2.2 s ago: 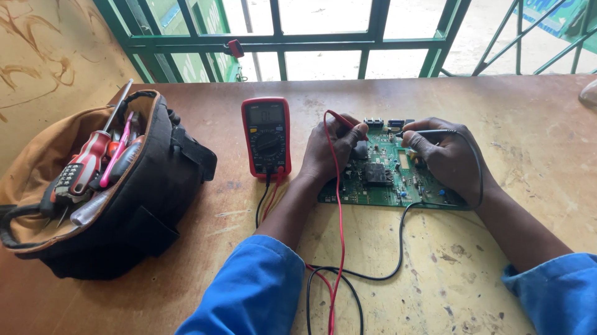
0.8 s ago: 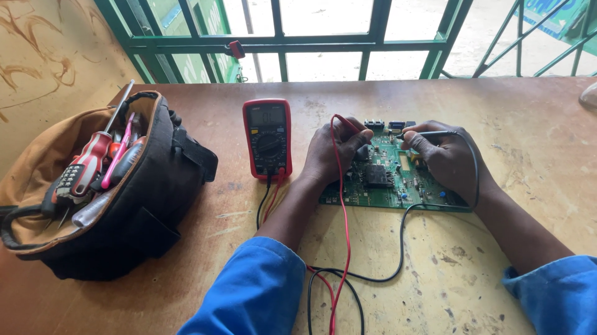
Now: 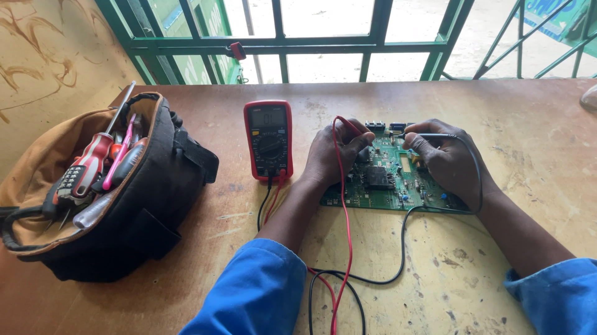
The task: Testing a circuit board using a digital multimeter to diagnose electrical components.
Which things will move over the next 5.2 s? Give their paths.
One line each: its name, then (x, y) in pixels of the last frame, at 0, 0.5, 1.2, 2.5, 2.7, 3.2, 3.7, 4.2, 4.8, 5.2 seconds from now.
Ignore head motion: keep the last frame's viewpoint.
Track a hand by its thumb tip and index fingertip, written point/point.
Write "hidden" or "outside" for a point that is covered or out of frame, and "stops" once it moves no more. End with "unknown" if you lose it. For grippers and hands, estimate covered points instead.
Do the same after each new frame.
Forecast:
right hand: (407, 132)/(403, 128) (405, 131)/(402, 130) (406, 134)/(404, 133) (406, 134)/(404, 132) (406, 134)/(404, 132) (406, 134)/(403, 132) (405, 134)/(403, 133) (404, 137)/(403, 135) (405, 137)/(404, 135) (408, 141)/(405, 142)

